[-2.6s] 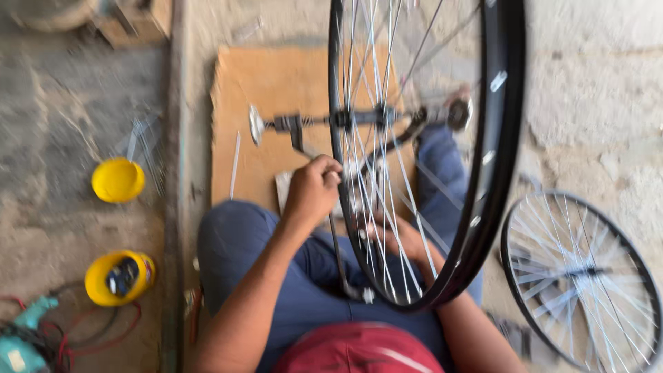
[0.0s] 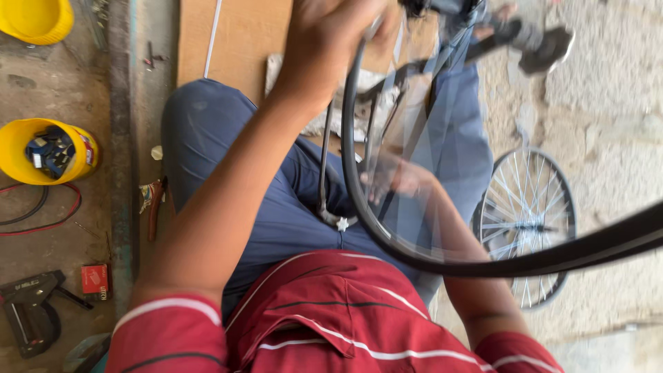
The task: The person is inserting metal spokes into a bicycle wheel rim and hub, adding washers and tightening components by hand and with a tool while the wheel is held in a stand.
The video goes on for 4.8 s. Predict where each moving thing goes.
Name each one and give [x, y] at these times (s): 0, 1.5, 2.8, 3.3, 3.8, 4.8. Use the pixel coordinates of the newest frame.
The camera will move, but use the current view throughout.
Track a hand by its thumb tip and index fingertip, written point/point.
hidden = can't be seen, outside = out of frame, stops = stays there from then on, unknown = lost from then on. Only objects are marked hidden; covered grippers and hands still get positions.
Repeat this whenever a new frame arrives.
black bicycle wheel with silver spokes: [466, 104] [488, 127] [476, 131] [483, 132] [468, 138] [471, 122]
left hand: [372, 21]/[380, 14] [351, 157]/[338, 145] [351, 156]/[338, 145] [349, 158]/[336, 146] [348, 154]/[334, 144] [340, 173]/[343, 153]
right hand: [381, 173]/[355, 162] [396, 234]/[384, 205] [390, 228]/[381, 206] [377, 211]/[373, 181] [408, 250]/[423, 239] [384, 153]/[395, 99]

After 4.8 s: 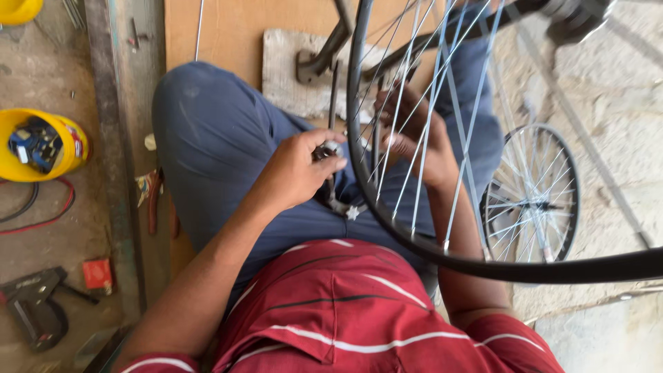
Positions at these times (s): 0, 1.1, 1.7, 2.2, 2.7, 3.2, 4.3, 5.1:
black bicycle wheel with silver spokes: [477, 104] [504, 46] outside outside outside outside outside [472, 112]
small round metal spoke wrench: [326, 151] [374, 158] hidden hidden hidden hidden [356, 163] [368, 175]
left hand: [340, 164]/[342, 143] [376, 171]/[385, 146] [347, 157]/[341, 150] [361, 168]/[358, 158] [368, 173]/[354, 171] [346, 174]/[346, 167] [343, 176]/[361, 142] [367, 174]/[372, 158]
right hand: [385, 141]/[395, 83] [380, 144]/[386, 106] [374, 134]/[378, 84] [374, 137]/[381, 92] [491, 149]/[494, 132] [357, 149]/[354, 137] [369, 137]/[363, 127] [377, 133]/[373, 100]

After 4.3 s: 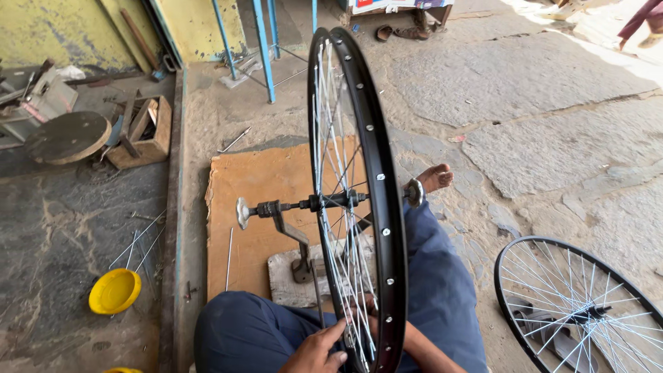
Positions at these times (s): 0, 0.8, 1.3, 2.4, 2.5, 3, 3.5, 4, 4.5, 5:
black bicycle wheel with silver spokes: [352, 199] [398, 270] [394, 271] [396, 272] [396, 271] [397, 264] [388, 239] [305, 282] [283, 309] [260, 338]
small round metal spoke wrench: [348, 338] [354, 342] [331, 309] [352, 337] [353, 338] [353, 343] [343, 335] hidden hidden hidden
left hand: [340, 353]/[347, 319] [353, 342]/[353, 328] [321, 312]/[320, 297] [371, 340]/[353, 337] [372, 342]/[354, 340] [355, 347]/[358, 332] [343, 338]/[352, 330] [269, 220]/[270, 219] unknown
right hand: [357, 314]/[350, 309] [343, 306]/[339, 285] [346, 302]/[344, 285] [337, 294]/[338, 277] [337, 294]/[338, 277] [334, 296]/[336, 282] [332, 311]/[331, 304] [381, 259]/[372, 259] [353, 311]/[362, 318] [340, 321]/[340, 330]

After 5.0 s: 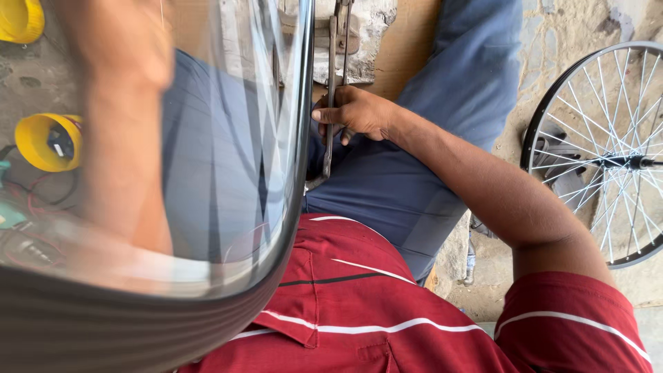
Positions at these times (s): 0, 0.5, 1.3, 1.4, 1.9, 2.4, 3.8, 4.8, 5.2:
black bicycle wheel with silver spokes: [199, 116] [181, 140] outside outside outside outside outside outside outside

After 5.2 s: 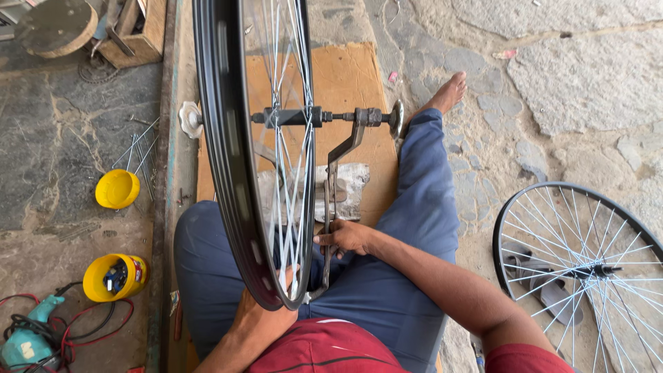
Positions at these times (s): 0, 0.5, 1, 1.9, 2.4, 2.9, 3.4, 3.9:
black bicycle wheel with silver spokes: [261, 122] [264, 123] [262, 126] [254, 186] [230, 227] [250, 193] [278, 150] [297, 128]
small round metal spoke wrench: hidden hidden hidden [235, 334] [262, 278] [277, 248] hidden hidden
left hand: [296, 292]/[296, 265] [296, 291]/[296, 268] [295, 290]/[293, 267] [266, 313]/[256, 305] [288, 317]/[294, 289] [280, 249]/[286, 246] [299, 243]/[306, 242] [301, 253]/[298, 247]
right hand: [314, 240]/[319, 247] [315, 240]/[319, 247] [315, 239]/[320, 245] [317, 246]/[320, 249] [317, 243]/[321, 252] [321, 233]/[329, 226] [299, 218]/[299, 206] [308, 224]/[301, 205]

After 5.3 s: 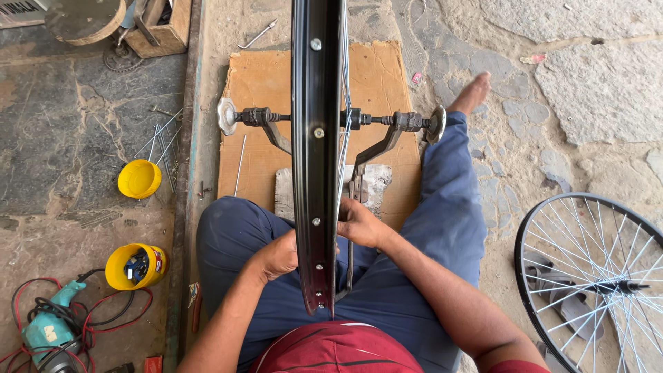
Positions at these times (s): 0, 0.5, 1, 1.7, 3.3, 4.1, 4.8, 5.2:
black bicycle wheel with silver spokes: [321, 130] [327, 128] [330, 126] [322, 121] [264, 228] [261, 231] [265, 223] [263, 218]
left hand: [320, 258]/[331, 234] [342, 256]/[326, 254] [306, 283]/[326, 288] [318, 246]/[316, 246] [259, 164]/[261, 169] [307, 220]/[311, 221] [326, 281]/[322, 260] [325, 296]/[325, 269]
right hand: [325, 226]/[319, 211] [328, 226]/[323, 211] [324, 244]/[320, 242] [325, 227]/[327, 226] [341, 238]/[347, 249] stops

